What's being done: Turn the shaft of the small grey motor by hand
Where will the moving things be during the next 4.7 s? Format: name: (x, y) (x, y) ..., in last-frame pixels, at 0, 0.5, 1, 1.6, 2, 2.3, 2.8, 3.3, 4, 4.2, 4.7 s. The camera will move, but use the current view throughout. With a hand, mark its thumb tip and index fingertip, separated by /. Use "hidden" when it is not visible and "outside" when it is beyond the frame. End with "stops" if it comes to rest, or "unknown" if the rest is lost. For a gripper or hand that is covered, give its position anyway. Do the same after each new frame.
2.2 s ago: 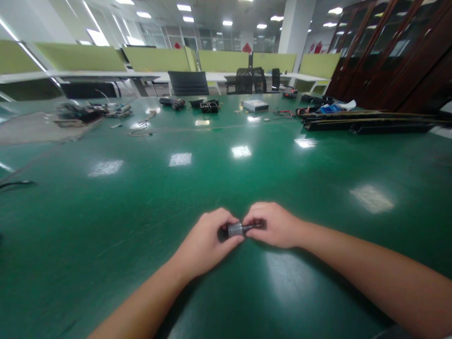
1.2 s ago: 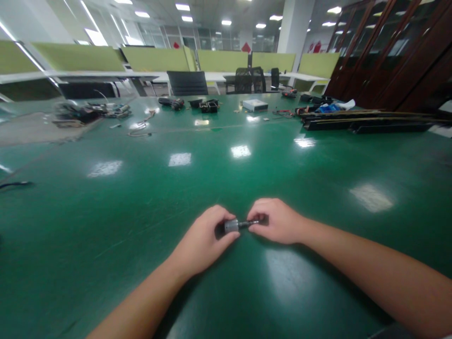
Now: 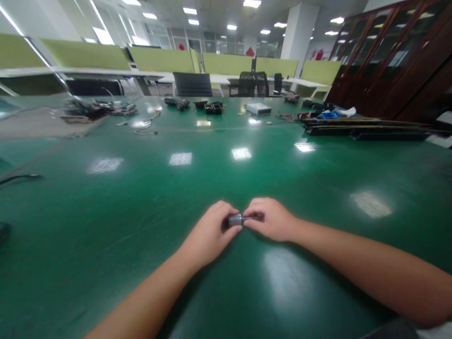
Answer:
small dark metal shaft fitting: (257, 217) (258, 213) (259, 214) (259, 213) (261, 211) (266, 202) (263, 209) (259, 214) stops
left hand: (239, 226)/(239, 220) (243, 221)/(241, 217) (243, 223)/(241, 216) (237, 224)/(237, 219) (232, 223)/(230, 216) (231, 224)/(229, 217) (233, 224)/(230, 218) (242, 228)/(241, 216) (241, 226)/(238, 219) stops
right hand: (247, 223)/(245, 220) (250, 220)/(245, 216) (249, 222)/(244, 219) (249, 221)/(246, 219) (252, 219)/(249, 217) (260, 210)/(258, 208) (255, 217)/(251, 215) (249, 221)/(245, 217) stops

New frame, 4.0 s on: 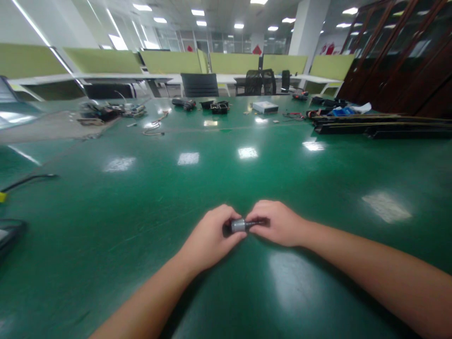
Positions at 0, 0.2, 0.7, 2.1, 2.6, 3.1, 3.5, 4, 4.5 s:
small dark metal shaft fitting: (262, 221) (262, 222) (264, 221) (270, 214) (264, 222) (263, 221) (263, 222) stops
right hand: (252, 231)/(246, 227) (252, 230)/(246, 227) (254, 229)/(248, 227) (260, 222)/(260, 220) (254, 232)/(248, 226) (252, 231)/(247, 226) (253, 230)/(247, 227) (255, 231)/(250, 227) (257, 229)/(256, 226)

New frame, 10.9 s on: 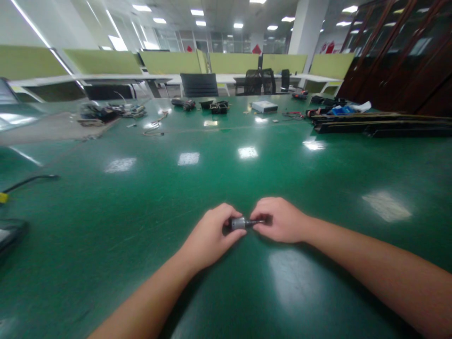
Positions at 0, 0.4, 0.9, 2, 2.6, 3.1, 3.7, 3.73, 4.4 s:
small dark metal shaft fitting: (265, 219) (265, 219) (271, 212) (262, 218) (264, 220) (265, 220) (266, 218) (266, 218) (269, 215)
right hand: (256, 227)/(252, 226) (256, 227)/(255, 224) (268, 219)/(266, 218) (252, 227)/(249, 224) (253, 228)/(249, 225) (256, 229)/(252, 226) (257, 225)/(256, 224) stops

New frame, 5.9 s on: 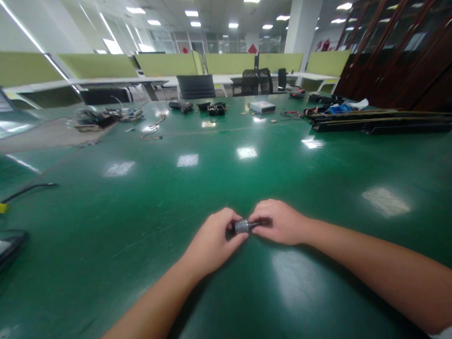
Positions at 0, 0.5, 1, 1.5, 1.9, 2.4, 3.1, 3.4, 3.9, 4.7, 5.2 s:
small dark metal shaft fitting: (265, 222) (265, 222) (272, 209) (273, 212) (267, 216) (265, 220) (265, 221) (265, 221) (266, 221) (268, 221) (277, 216)
right hand: (255, 231)/(250, 228) (255, 230)/(253, 228) (267, 216)/(264, 214) (266, 219)/(265, 217) (257, 226)/(254, 222) (257, 229)/(249, 225) (257, 230)/(249, 225) (257, 230)/(249, 225) (256, 231)/(248, 225) (257, 230)/(256, 226) (273, 224)/(273, 223)

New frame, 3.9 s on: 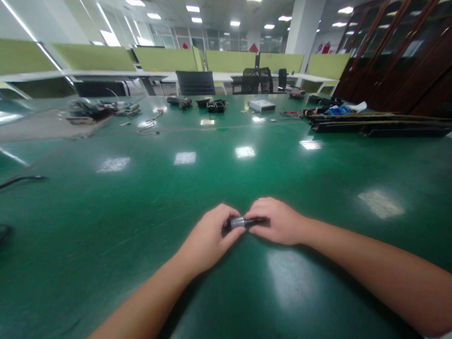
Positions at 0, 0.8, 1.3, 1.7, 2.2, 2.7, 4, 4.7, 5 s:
small dark metal shaft fitting: (262, 220) (264, 220) (274, 216) (274, 215) (266, 217) (261, 221) (262, 222) (263, 221) (274, 215)
right hand: (251, 231)/(244, 224) (253, 229)/(252, 225) (269, 224)/(270, 223) (271, 222)/(271, 221) (258, 226)/(256, 224) (252, 229)/(246, 226) (252, 231)/(249, 228) (255, 231)/(254, 228) (269, 225)/(268, 223)

